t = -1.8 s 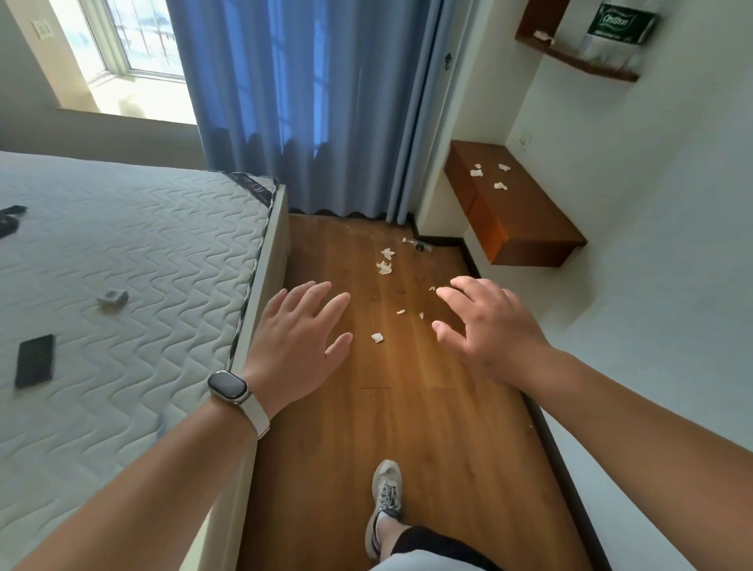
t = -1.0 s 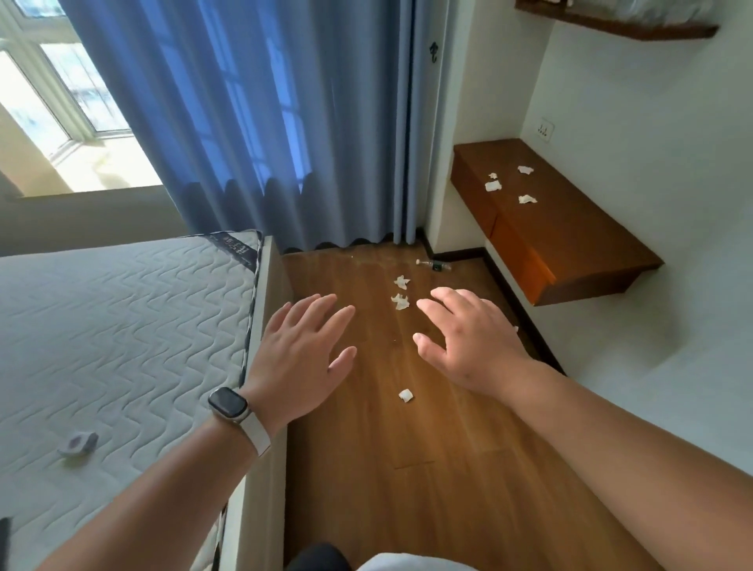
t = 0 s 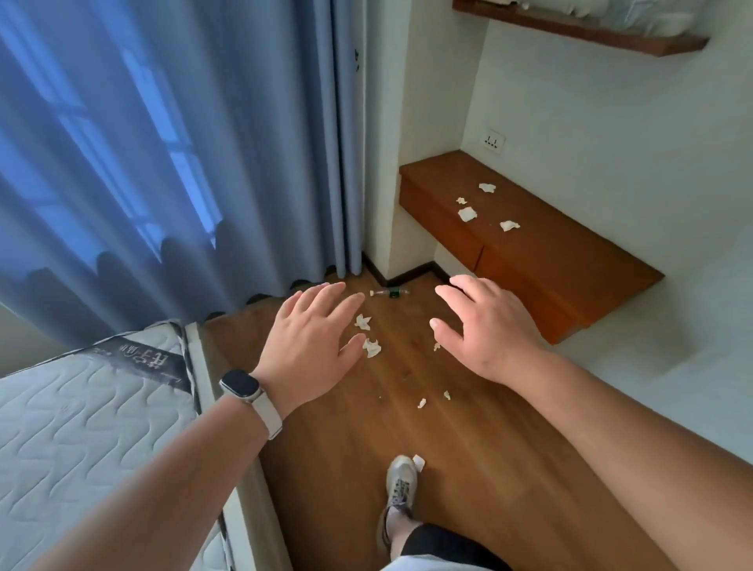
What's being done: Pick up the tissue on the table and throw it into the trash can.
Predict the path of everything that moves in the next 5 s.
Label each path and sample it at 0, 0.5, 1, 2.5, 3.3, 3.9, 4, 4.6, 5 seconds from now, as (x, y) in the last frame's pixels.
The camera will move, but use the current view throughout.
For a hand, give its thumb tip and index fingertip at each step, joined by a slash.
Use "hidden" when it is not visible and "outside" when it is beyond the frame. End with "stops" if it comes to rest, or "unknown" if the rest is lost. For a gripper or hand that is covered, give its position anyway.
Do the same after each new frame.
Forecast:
squarish white tissue piece: (467, 214) (467, 214) (467, 214) (467, 214) (484, 206) (497, 172) (499, 172) (521, 187) (526, 221)
crumpled white tissue piece: (509, 225) (509, 225) (509, 225) (509, 225) (507, 218) (518, 188) (519, 189) (529, 213) (520, 267)
left hand: (361, 334)/(357, 297) (417, 225)/(420, 205) (451, 197)/(456, 182) (465, 220)/(474, 215) (481, 203)/(486, 204) (498, 170)/(501, 174) (500, 170)/(503, 173) (521, 189)/(525, 191) (527, 225)/(530, 227)
right hand: (437, 319)/(442, 293) (461, 225)/(464, 213) (490, 197)/(496, 193) (506, 216)/(512, 213) (511, 213)/(511, 215) (515, 182)/(519, 186) (514, 183)/(519, 187) (523, 206)/(527, 210) (511, 258)/(515, 262)

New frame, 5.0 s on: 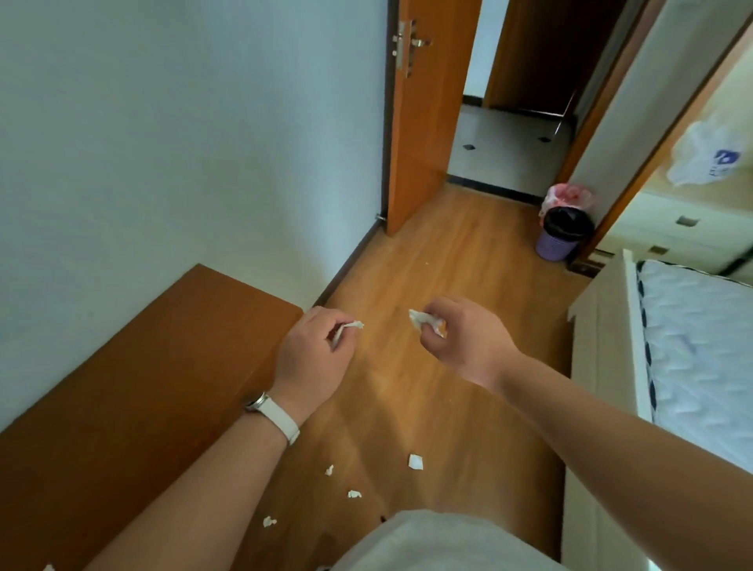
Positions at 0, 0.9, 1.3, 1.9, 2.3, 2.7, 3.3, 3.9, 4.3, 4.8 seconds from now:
squarish white tissue piece: (346, 328) (600, 263) (582, 203) (564, 148) (582, 131) (600, 119) (583, 117) (573, 156) (565, 198) (567, 217)
crumpled white tissue piece: (424, 319) (682, 292) (651, 228) (627, 163) (637, 154) (644, 143) (631, 136) (605, 175) (587, 213) (567, 231)
left hand: (351, 328)/(354, 323) (617, 258)/(624, 257) (594, 193)/(600, 195) (572, 135)/(576, 135) (594, 118)/(598, 119) (613, 106)/(617, 106) (592, 101)/(596, 101) (581, 140)/(582, 141) (572, 185)/(572, 186) (569, 205)/(568, 205)
right hand: (423, 328)/(424, 324) (702, 288)/(698, 289) (661, 218)/(661, 220) (628, 146)/(630, 145) (645, 136)/(645, 135) (654, 125)/(652, 124) (636, 114)/(635, 116) (610, 152)/(609, 154) (592, 194)/(592, 195) (579, 212)/(582, 213)

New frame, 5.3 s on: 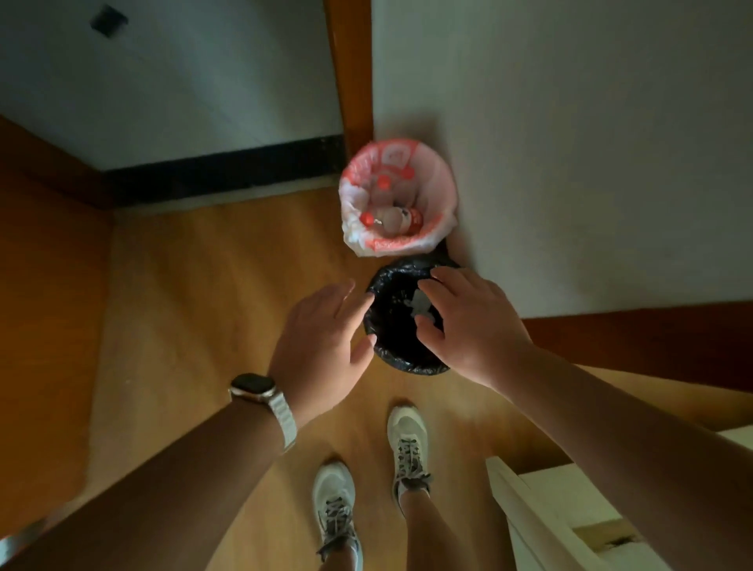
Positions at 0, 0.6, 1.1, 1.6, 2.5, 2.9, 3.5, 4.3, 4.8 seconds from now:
left hand: (368, 337)/(364, 298) (26, 570)/outside unknown
right hand: (418, 313)/(424, 280) (253, 490)/(305, 264) unknown

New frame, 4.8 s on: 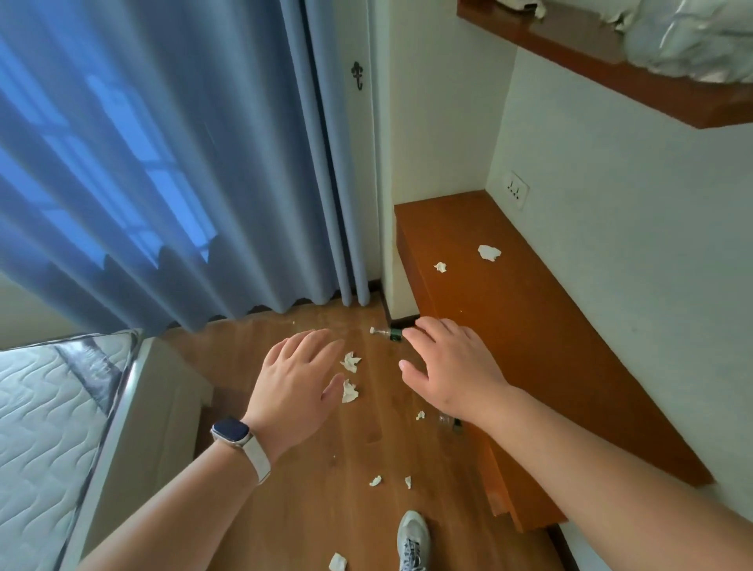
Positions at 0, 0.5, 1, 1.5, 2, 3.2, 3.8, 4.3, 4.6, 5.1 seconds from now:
small white tissue scrap: (440, 267) (440, 267) (440, 267) (440, 267) (440, 267) (443, 254) (411, 220) (405, 240) (380, 296) (123, 512)
flat rounded white tissue piece: (488, 252) (488, 252) (488, 252) (488, 252) (488, 252) (474, 254) (450, 232) (420, 283) (363, 353) outside
left hand: (339, 375)/(336, 345) (358, 278)/(361, 257) (352, 235)/(362, 226) (380, 219)/(393, 209) (428, 251)/(442, 244) (443, 250)/(444, 256) (417, 218)/(422, 223) (407, 240)/(414, 247) (378, 297)/(383, 306) (109, 519)/(109, 537)
right hand: (400, 357)/(402, 329) (412, 265)/(414, 250) (400, 231)/(414, 223) (412, 223)/(433, 218) (459, 237)/(474, 235) (475, 252)/(476, 252) (445, 229)/(447, 231) (412, 274)/(416, 280) (355, 342)/(362, 350) outside

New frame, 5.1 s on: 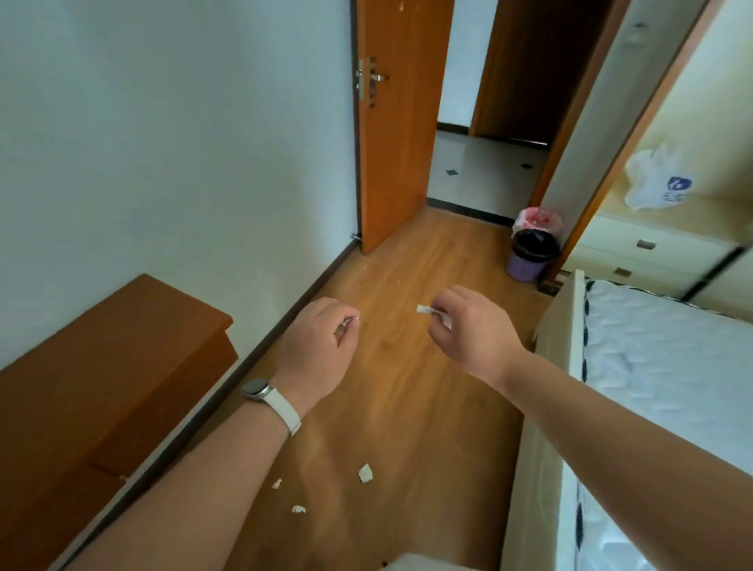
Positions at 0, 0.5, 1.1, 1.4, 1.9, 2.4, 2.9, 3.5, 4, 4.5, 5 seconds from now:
small white tissue scrap: (346, 323) (551, 294) (563, 224) (548, 186) (554, 164) (587, 141) (565, 128) (544, 113) (560, 121) (550, 158) (535, 213)
flat rounded white tissue piece: (429, 311) (628, 318) (632, 260) (615, 215) (609, 190) (620, 172) (599, 155) (576, 137) (578, 148) (563, 181) (541, 234)
left hand: (353, 322)/(356, 317) (547, 293)/(548, 291) (559, 231)/(564, 232) (546, 194)/(550, 194) (550, 174)/(554, 174) (580, 152)/(581, 153) (560, 140)/(562, 142) (542, 126)/(543, 128) (554, 138)/(556, 138) (544, 174)/(545, 175) (530, 226)/(531, 228)
right hand: (434, 318)/(435, 317) (636, 325)/(636, 325) (638, 266)/(636, 265) (620, 217)/(619, 219) (609, 190)/(608, 191) (623, 170)/(619, 171) (599, 155)/(598, 155) (577, 136)/(576, 137) (579, 146)/(578, 148) (565, 180)/(564, 181) (543, 233)/(542, 234)

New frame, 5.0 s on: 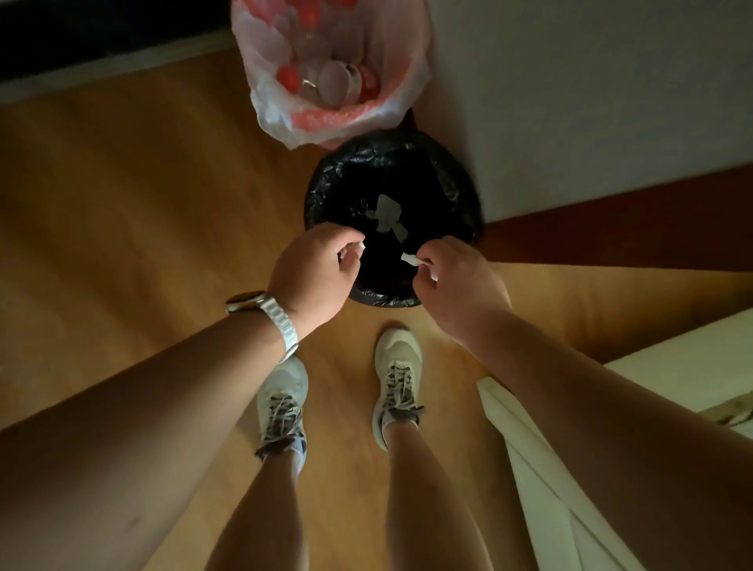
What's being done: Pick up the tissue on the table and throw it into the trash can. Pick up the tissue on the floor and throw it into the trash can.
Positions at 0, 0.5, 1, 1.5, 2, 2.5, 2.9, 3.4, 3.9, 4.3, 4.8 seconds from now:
small white tissue scrap: (355, 248) (345, 188) (345, 188) hidden hidden hidden hidden hidden hidden hidden hidden
left hand: (355, 247)/(360, 236) (341, 246)/(343, 213) unknown
right hand: (424, 264)/(420, 257) (415, 261)/(427, 231) unknown

